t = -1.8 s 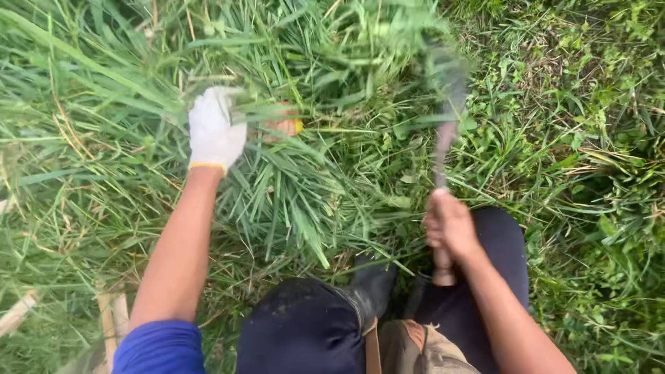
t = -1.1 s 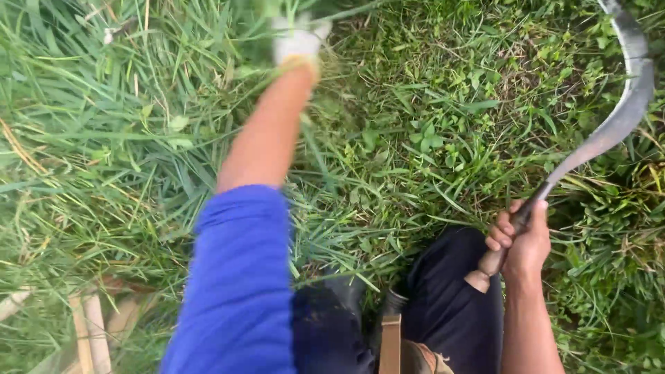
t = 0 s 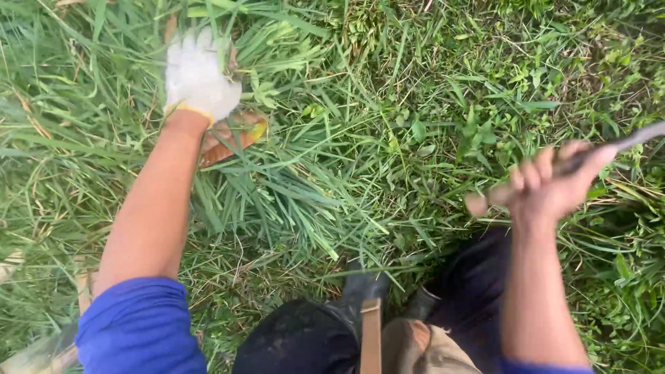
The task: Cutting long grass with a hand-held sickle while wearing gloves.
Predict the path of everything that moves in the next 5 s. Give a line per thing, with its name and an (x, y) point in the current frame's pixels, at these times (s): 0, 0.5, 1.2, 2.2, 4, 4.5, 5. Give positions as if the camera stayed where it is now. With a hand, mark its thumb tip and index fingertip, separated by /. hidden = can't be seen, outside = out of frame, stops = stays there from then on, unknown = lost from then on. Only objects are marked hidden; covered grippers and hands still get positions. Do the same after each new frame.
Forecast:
curved sickle with wooden handle: (618, 145) (445, 159) (557, 148) (349, 173) hidden (528, 278) (509, 316)
bundle of long green grass: (244, 130) (234, 141) (227, 126) (254, 136) (277, 154) (236, 182) (235, 186)
left hand: (237, 76)/(221, 33) (203, 89)/(181, 48) (319, 45)/(311, 1) (290, 101)/(269, 99) (300, 148)/(300, 144) (278, 171)/(278, 155) unknown
right hand: (597, 160)/(546, 160) (444, 217)/(443, 237) (514, 225)/(496, 202) (366, 226)/(366, 233) unknown

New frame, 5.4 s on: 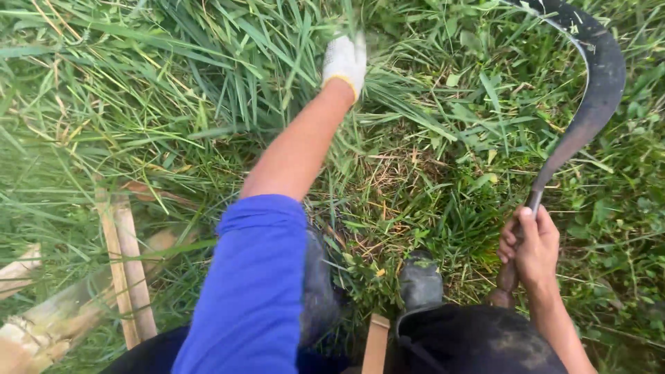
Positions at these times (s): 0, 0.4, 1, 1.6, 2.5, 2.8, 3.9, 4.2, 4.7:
curved sickle with wooden handle: (566, 148) (585, 190) (570, 143) (544, 131) (344, 174) (499, 104) (623, 4) outside outside
bundle of long green grass: (301, 62) (280, 64) (233, 72) (223, 83) (212, 88) (202, 92) (125, 66) (113, 56) (106, 31)
left hand: (355, 67)/(367, 51) (311, 72)/(313, 62) (253, 54)/(236, 27) (225, 55)/(191, 30) (201, 53)/(178, 43) (199, 57)/(172, 47) (168, 62)/(118, 76) (157, 53)/(80, 71) (160, 38)/(115, 76)
right hand: (528, 209)/(519, 216) (577, 196)/(542, 187) (568, 138)/(531, 147) (565, 130)/(529, 146) (358, 226)/(362, 237) (468, 166)/(458, 186) (632, 36)/(584, 87) outside outside

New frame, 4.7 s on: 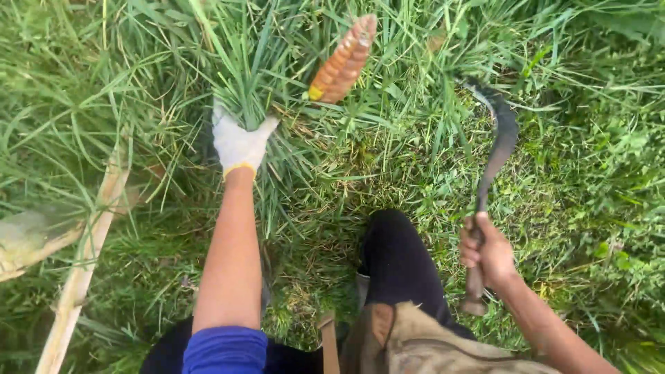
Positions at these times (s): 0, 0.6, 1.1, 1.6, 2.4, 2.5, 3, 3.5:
curved sickle with wooden handle: (492, 168) (437, 188) (539, 194) (486, 196) (380, 183) (402, 181) (531, 204) (572, 214)
bundle of long green grass: (247, 109) (243, 119) (251, 134) (255, 120) (253, 137) (259, 138) (298, 153) (322, 129)
left hand: (273, 121)/(213, 100) (268, 120)/(213, 105) (268, 127)/(211, 113) (266, 119)/(211, 115) (269, 128)/(204, 123) (276, 136)/(210, 130) (443, 175)/(495, 121) (322, 92)/(317, 72)
right hand: (479, 214)/(468, 229) (429, 216)/(415, 230) (501, 199)/(480, 190) (473, 237)/(462, 250) (378, 216)/(376, 230) (400, 216)/(396, 231) (510, 243)/(498, 255) (541, 248)/(524, 255)

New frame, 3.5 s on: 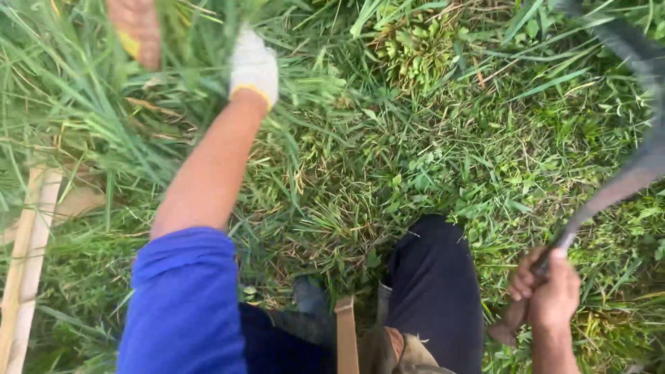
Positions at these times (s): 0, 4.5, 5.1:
curved sickle with wooden handle: (608, 195) (222, 133) (244, 242)
bundle of long green grass: (192, 93) hidden (115, 201)
right hand: (557, 250)/(532, 260) (236, 147)/(239, 169) (267, 268)/(279, 293)

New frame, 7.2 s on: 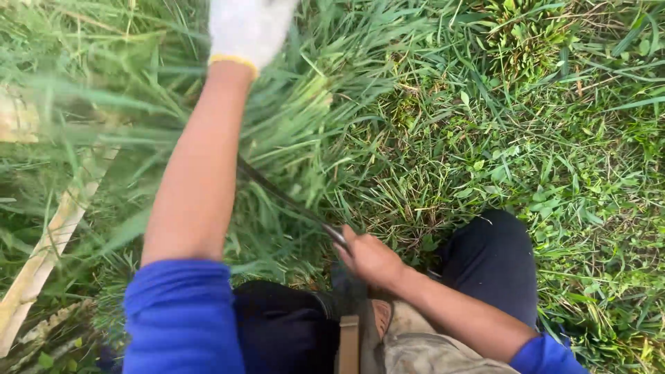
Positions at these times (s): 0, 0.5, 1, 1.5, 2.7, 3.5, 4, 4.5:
curved sickle with wooden handle: (286, 199) (458, 142) (464, 119) (516, 134) (531, 118) (528, 62) (465, 34) (521, 40)
bundle of long green grass: hidden (293, 149) (233, 194) (223, 182) (223, 182) (194, 158) (181, 147) (181, 147)
right hand: (339, 244)/(346, 234) (446, 207)/(441, 223) (460, 173)/(445, 192) (496, 195)/(480, 211) (506, 198)/(497, 192) (487, 157)/(493, 137) (453, 104)/(457, 85) (494, 118)/(515, 87)

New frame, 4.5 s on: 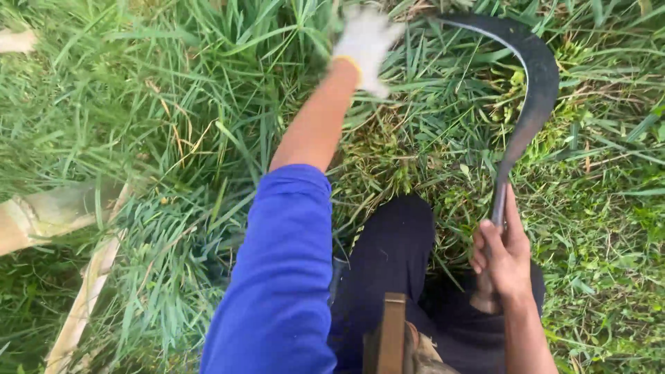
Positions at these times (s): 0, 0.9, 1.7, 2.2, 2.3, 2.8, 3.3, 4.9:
curved sickle with wooden handle: (519, 140) (411, 143) (356, 180) (361, 203) (351, 193) (254, 199) (294, 197) (446, 217)
bundle of long green grass: (182, 244) (228, 227) (192, 266) (197, 294) (189, 295) (182, 241) (182, 219) (222, 300)
left hand: (379, 92)/(393, 27) (270, 153)/(249, 138) (235, 222)/(233, 221) (226, 276)/(200, 254) (237, 241)/(185, 221) (238, 178)/(171, 174) (218, 146)/(183, 156) outside
right hand: (484, 221)/(509, 184) (412, 226)/(426, 183) (346, 262)/(355, 227) (370, 275)/(374, 235) (365, 266)/(368, 227) (267, 236)/(268, 211) (317, 253)/(316, 224) (442, 295)/(449, 252)

